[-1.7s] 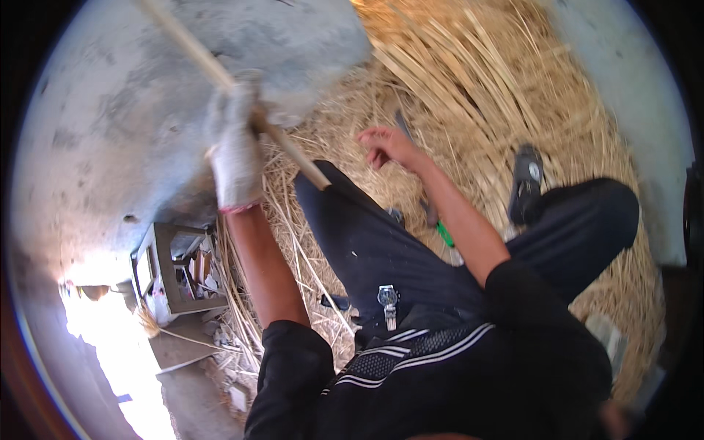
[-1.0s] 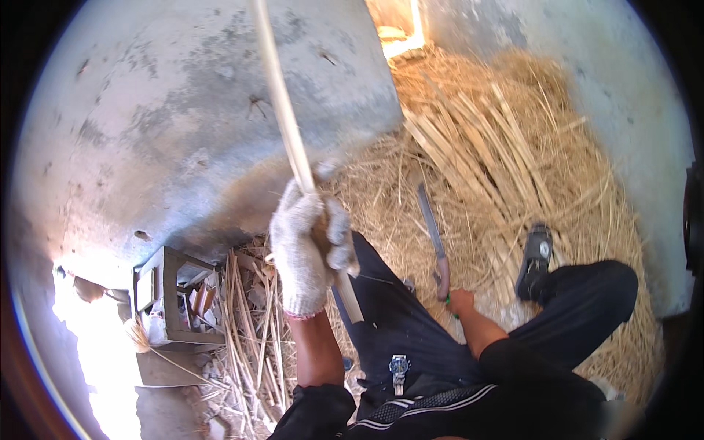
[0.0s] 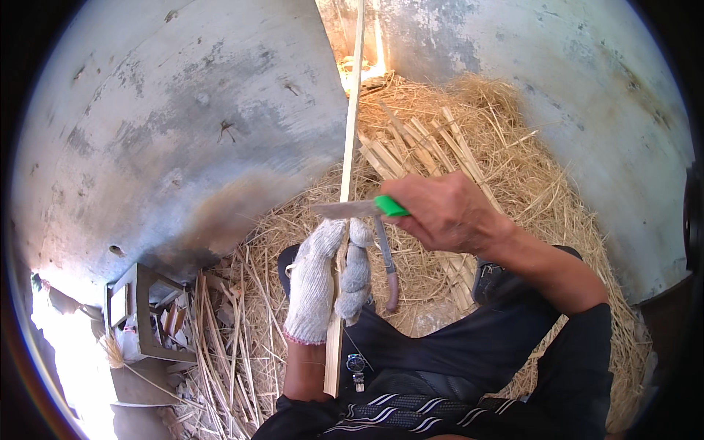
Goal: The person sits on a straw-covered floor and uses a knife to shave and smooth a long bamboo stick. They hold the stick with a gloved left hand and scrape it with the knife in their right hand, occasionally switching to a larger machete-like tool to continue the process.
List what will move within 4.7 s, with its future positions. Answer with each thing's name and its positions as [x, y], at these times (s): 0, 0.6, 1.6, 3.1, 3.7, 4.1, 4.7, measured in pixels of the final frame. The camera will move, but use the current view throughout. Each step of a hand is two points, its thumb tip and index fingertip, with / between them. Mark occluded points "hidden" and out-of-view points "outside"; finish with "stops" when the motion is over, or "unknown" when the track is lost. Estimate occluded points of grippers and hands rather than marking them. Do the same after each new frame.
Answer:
long bamboo strip: [348, 165] [363, 176] [366, 166] [415, 195] [385, 133] [387, 31] [395, 6]
green utility knife: [387, 206] [396, 153] [434, 192] [493, 55] [493, 76] [485, 74] [503, 114]
left hand: [331, 218]/[361, 235] [351, 219]/[375, 246] [360, 249]/[381, 265] [375, 306]/[380, 333] [379, 279]/[388, 284] [408, 238]/[415, 238] [414, 228]/[421, 226]
right hand: [390, 212]/[394, 197] [413, 134]/[422, 134] [379, 228]/[399, 202] [479, 65]/[481, 78] [468, 91]/[457, 104] [413, 104]/[410, 98] [413, 125]/[425, 131]

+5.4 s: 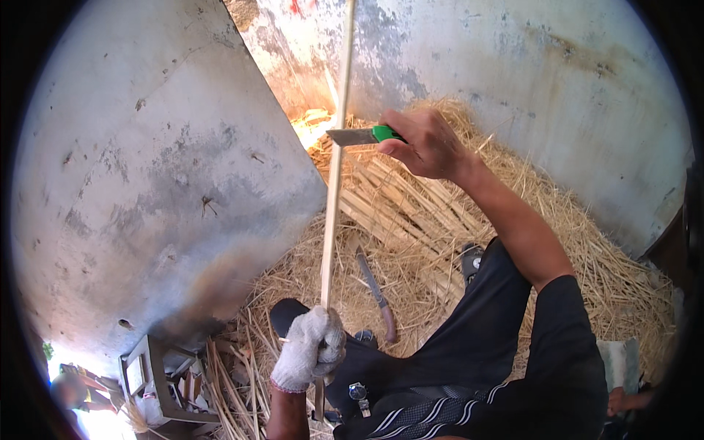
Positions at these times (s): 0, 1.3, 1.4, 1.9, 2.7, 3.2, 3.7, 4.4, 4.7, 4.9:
long bamboo strip: [334, 181] [365, 235] [355, 235] [366, 245] [395, 209] [297, 191] [326, 181] [319, 184] [374, 187] [328, 180]
green utility knife: [382, 134] [405, 99] [420, 90] [393, 113] [441, 81] [414, 96] [351, 149] [340, 202] [403, 88] [387, 119]
left hand: [325, 311]/[326, 343] [335, 384]/[337, 406] [334, 386]/[336, 408] [339, 386]/[341, 409] [359, 360]/[365, 365] [294, 276]/[332, 276] [316, 220]/[357, 217] [307, 222]/[331, 248] [352, 254]/[370, 290] [323, 229]/[347, 257]
right hand: [380, 148]/[395, 137] [403, 112]/[410, 118] [413, 103]/[418, 114] [393, 123]/[408, 131] [418, 75]/[408, 87] [385, 113]/[388, 111] [330, 176]/[336, 178] [332, 190]/[352, 193] [397, 95]/[404, 114] [374, 122]/[384, 138]

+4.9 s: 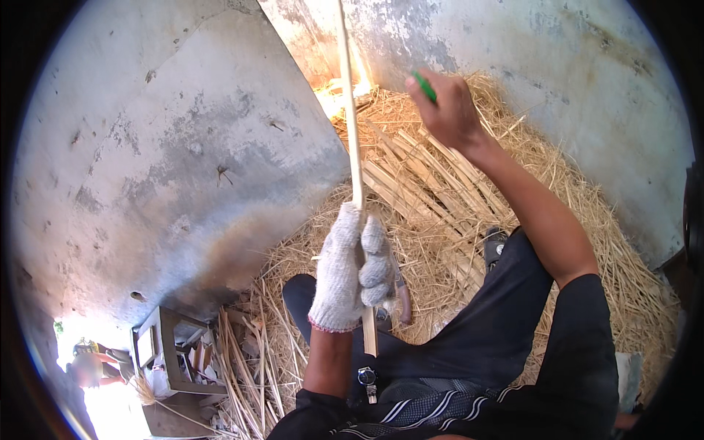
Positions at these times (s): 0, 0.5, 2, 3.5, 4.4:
long bamboo strip: [354, 148] [348, 159] [335, 167] [355, 132] [402, 105]
green utility knife: [424, 85] [372, 181] [363, 129] [387, 173] [426, 117]
left hand: [346, 205]/[371, 239] [332, 209]/[352, 247] [339, 212]/[367, 248] [347, 189]/[381, 217] [407, 176]/[421, 191]
right hand: [408, 87]/[419, 106] [367, 166]/[388, 170] [376, 127]/[392, 142] [373, 150]/[396, 163] [395, 127]/[419, 147]

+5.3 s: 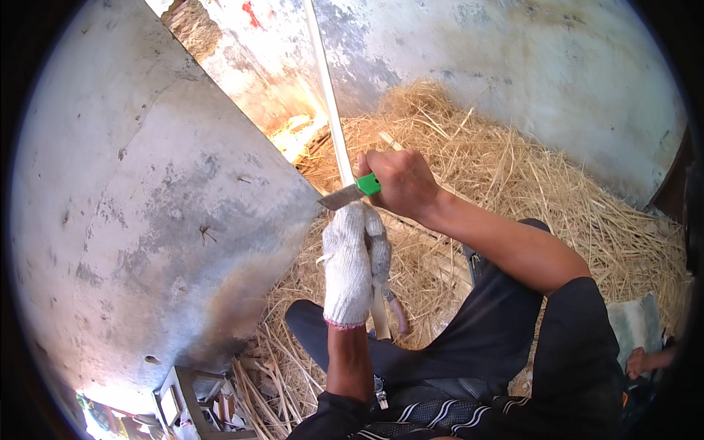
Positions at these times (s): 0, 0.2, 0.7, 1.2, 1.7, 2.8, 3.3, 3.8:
long bamboo strip: [339, 143] [371, 148] [339, 132] [337, 93] [330, 116] [328, 148] [315, 157] [363, 164]
green utility knife: [367, 185] [379, 99] [391, 130] [373, 156] [365, 169] [362, 104] [333, 155] [373, 98]
left hand: [348, 203]/[372, 229] [378, 222]/[400, 252] [356, 203]/[381, 217] [358, 194]/[376, 195] [338, 199]/[367, 211] [332, 233]/[364, 252] [331, 236]/[357, 255] [373, 273]/[391, 276]
right hand: [357, 164]/[371, 176] [376, 110]/[385, 129] [363, 131]/[387, 158] [349, 162]/[377, 171] [361, 163]/[373, 164] [352, 107]/[362, 121] [335, 134]/[342, 140] [365, 98]/[373, 110]

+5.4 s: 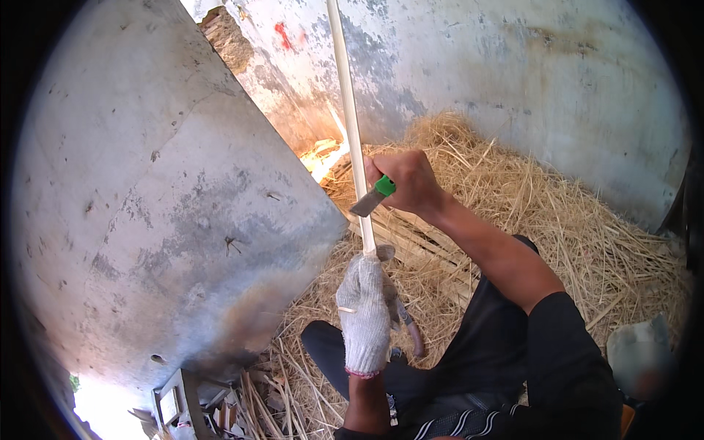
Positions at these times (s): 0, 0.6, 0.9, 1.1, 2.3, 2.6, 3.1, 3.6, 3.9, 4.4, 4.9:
long bamboo strip: [356, 159] [342, 178] [365, 167] [366, 168] [339, 204] [393, 221] [323, 213] [335, 214] [340, 211] [345, 232] [338, 244]
green utility knife: [384, 187] [367, 173] [384, 145] [384, 158] [354, 154] [385, 102] [399, 139] [379, 154] [363, 162] [351, 204] [346, 218]
left hand: [369, 257]/[383, 256] [365, 267]/[383, 269] [383, 277]/[399, 279] [378, 280]/[397, 284] [367, 329]/[380, 341] [387, 347]/[397, 364] [347, 342]/[364, 350] [349, 345]/[361, 349] [352, 339]/[358, 333] [350, 342]/[371, 345] [341, 341]/[367, 346]
right hand: [366, 165]/[385, 180] [366, 156]/[373, 170] [375, 143]/[380, 149] [368, 157]/[370, 158] [359, 150]/[364, 153] [387, 118]/[389, 127] [389, 151]/[399, 152] [358, 172]/[364, 168] [339, 184]/[340, 183] [342, 203]/[356, 208] [351, 215]/[361, 217]

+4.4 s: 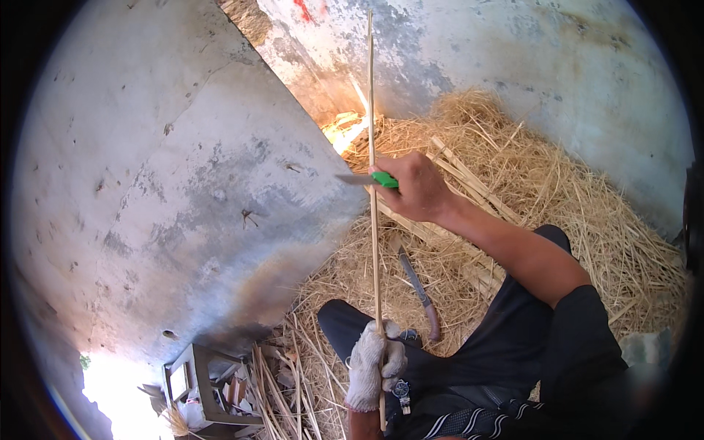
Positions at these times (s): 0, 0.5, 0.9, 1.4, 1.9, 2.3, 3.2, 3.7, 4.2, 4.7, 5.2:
long bamboo strip: [374, 209] [365, 223] [362, 226] [349, 230] [369, 184] [357, 184] [364, 186] [359, 207] [343, 145] [347, 127] [329, 176]
green utility knife: [382, 179] [374, 194] [365, 190] [451, 109] [407, 151] [403, 156] [404, 156] [387, 172] [400, 179] [407, 173] [374, 219]
left hand: [373, 330]/[394, 333] [363, 328]/[390, 334] [374, 326]/[389, 332] [357, 368]/[364, 367] [380, 338]/[378, 333] [376, 337]/[378, 337] [380, 329]/[386, 324] [368, 321]/[377, 312] [377, 313]/[391, 307] [382, 311]/[397, 306] [339, 262]/[351, 271]
right hand: [372, 177]/[387, 184] [379, 191]/[390, 194] [379, 185]/[383, 188] [449, 119]/[449, 129] [379, 154]/[364, 169] [369, 171]/[355, 170] [369, 178]/[365, 186] [356, 192]/[358, 192] [355, 222]/[357, 215] [362, 205]/[364, 208] [353, 224]/[368, 224]

